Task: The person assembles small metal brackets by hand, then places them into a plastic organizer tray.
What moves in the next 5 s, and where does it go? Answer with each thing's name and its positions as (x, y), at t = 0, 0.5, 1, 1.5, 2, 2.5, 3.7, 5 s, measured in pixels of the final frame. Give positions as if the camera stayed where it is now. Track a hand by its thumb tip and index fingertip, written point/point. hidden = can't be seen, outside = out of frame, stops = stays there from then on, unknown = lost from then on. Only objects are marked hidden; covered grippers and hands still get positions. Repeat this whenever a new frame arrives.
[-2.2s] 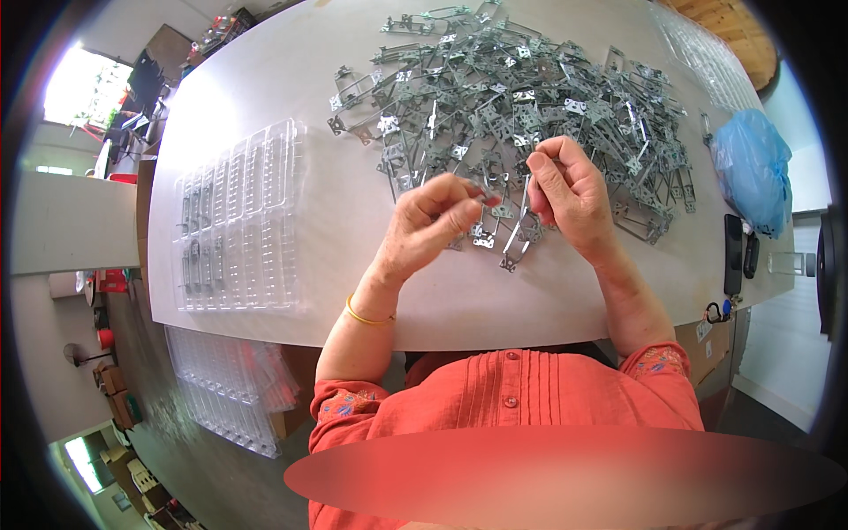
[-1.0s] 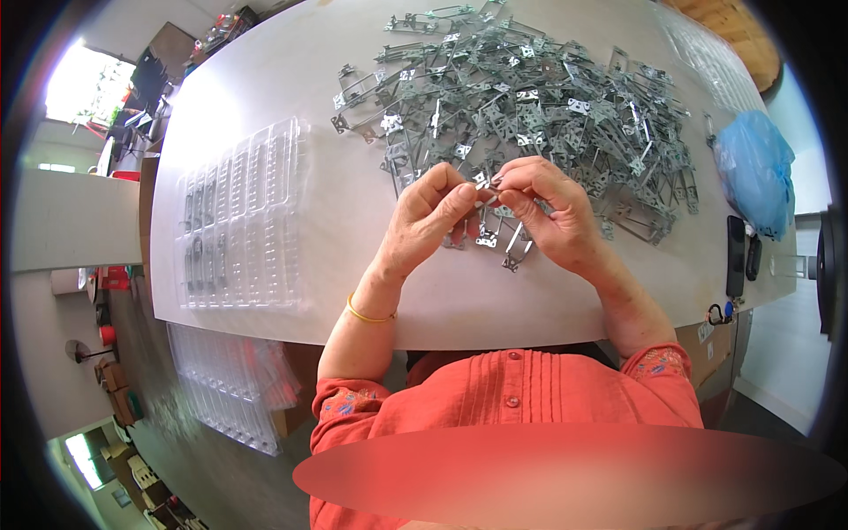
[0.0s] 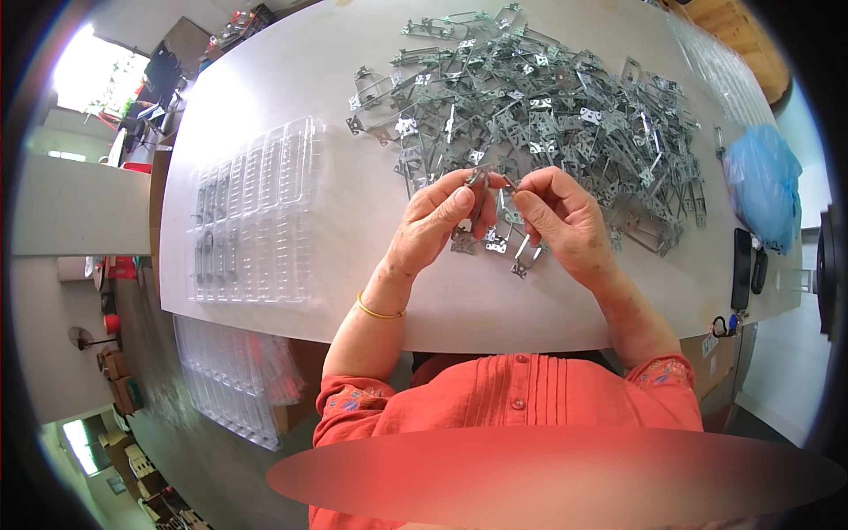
metal bracket: (478, 185) (492, 199) (495, 212) (501, 206) (487, 196) (508, 218) (498, 206) (496, 181)
thin metal pin tool: (510, 187) (507, 191) (502, 199) (519, 181) (505, 189) (507, 194) (507, 200) (542, 163)
left hand: (466, 190)/(500, 181) (488, 200)/(500, 187) (501, 228)/(498, 202) (488, 207)/(500, 191) (477, 197)/(484, 181) (506, 235)/(502, 211) (496, 219)/(490, 199) (475, 198)/(466, 190)
right hand: (521, 197)/(520, 197) (518, 207)/(515, 191) (509, 216)/(500, 206) (534, 187)/(527, 184) (514, 203)/(511, 198) (523, 189)/(510, 200) (510, 208)/(506, 214) (552, 171)/(542, 170)

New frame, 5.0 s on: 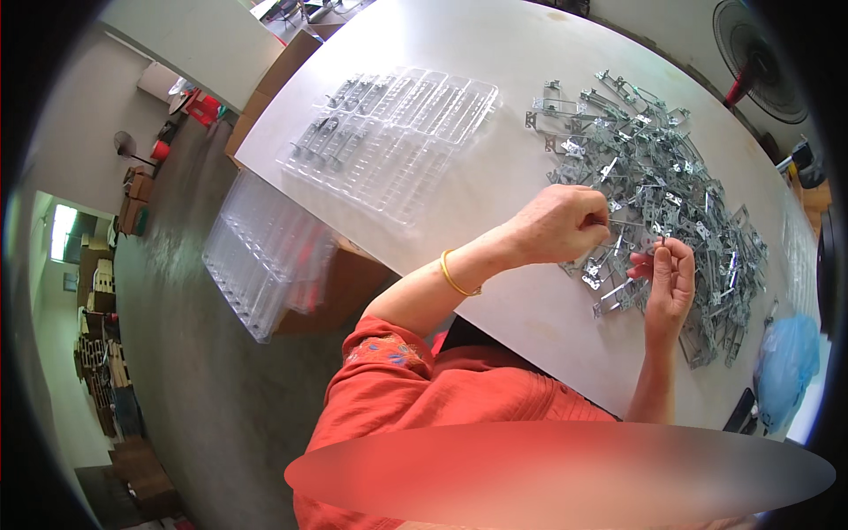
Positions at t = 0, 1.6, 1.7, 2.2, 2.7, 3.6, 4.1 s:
metal bracket: (623, 232) (367, 90) (385, 96) stops
metal bracket: (550, 125) (550, 125) (550, 125) (550, 125) (553, 117) (608, 224) (613, 228)
thin metal pin tool: (660, 240) (510, 321) (507, 321) (503, 317) (500, 319) (630, 239) (625, 244)
left hand: (604, 234)/(600, 224) (376, 95)/(369, 96) (400, 87)/(392, 89) (541, 118)/(545, 107) (543, 129)/(537, 126) (600, 198)/(602, 208) (608, 230)/(601, 232)
right hand: (664, 249)/(656, 245) (518, 325)/(521, 318) (517, 327)/(518, 319) (513, 326)/(515, 319) (511, 327)/(513, 321) (634, 253)/(638, 251) (629, 257)/(629, 258)

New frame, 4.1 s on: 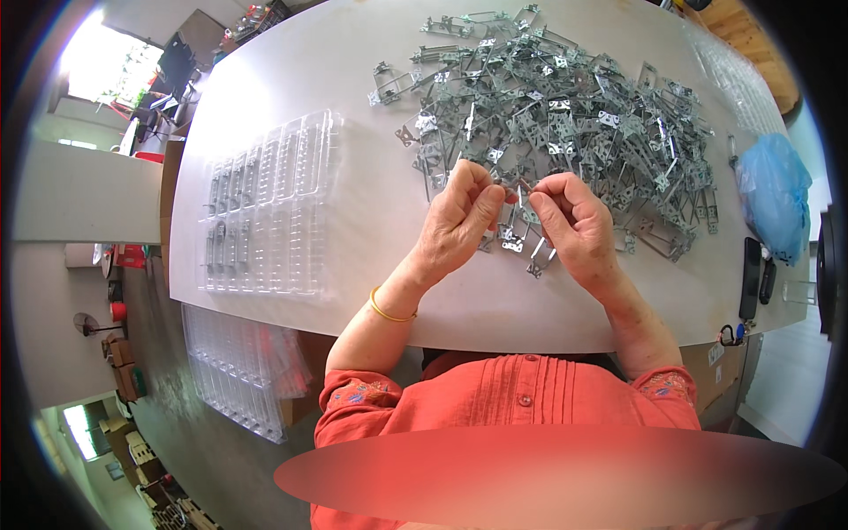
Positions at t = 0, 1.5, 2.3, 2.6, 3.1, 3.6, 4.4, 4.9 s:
metal bracket: (496, 188) (501, 194) (498, 202) (512, 215) (498, 196) (518, 206) (507, 205) (491, 197)
thin metal pin tool: (525, 189) (555, 178) (525, 198) (528, 198) (548, 190) (527, 206) (541, 197) (525, 205)
left hand: (497, 189)/(492, 193) (499, 208)/(495, 209) (497, 212)/(483, 213) (510, 231)/(497, 226) (500, 204)/(490, 211) (516, 220)/(499, 217) (493, 225)/(504, 175) (496, 217)/(494, 168)
right hand: (536, 200)/(537, 201) (558, 196)/(558, 195) (535, 209)/(532, 204) (544, 200)/(529, 209) (555, 197)/(550, 201) (534, 213)/(528, 219) (544, 216)/(545, 206) (540, 211)/(529, 213)

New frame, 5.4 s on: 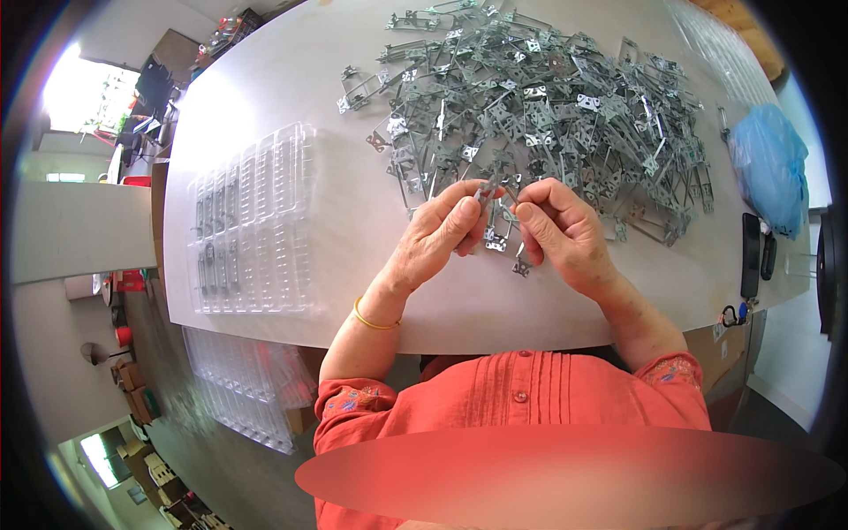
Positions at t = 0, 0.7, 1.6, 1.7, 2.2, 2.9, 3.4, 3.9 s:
metal bracket: (485, 196) (495, 207) (505, 255) (506, 245) (484, 201) (488, 208) (502, 207) (527, 218)
thin metal pin tool: (509, 203) (508, 204) (536, 194) (551, 169) (507, 198) (510, 201) (519, 198) hidden
left hand: (475, 199)/(496, 194) (489, 215)/(488, 191) (510, 265)/(518, 236) (513, 264)/(522, 236) (472, 202)/(497, 202) (482, 213)/(496, 203) (487, 213)/(499, 202) (518, 229)/(524, 218)
right hand: (525, 207)/(520, 210) (518, 214)/(514, 192) (533, 208)/(535, 209) (547, 189)/(545, 194) (516, 211)/(516, 212) (520, 214)/(522, 214) (531, 201)/(522, 192) (548, 181)/(540, 190)

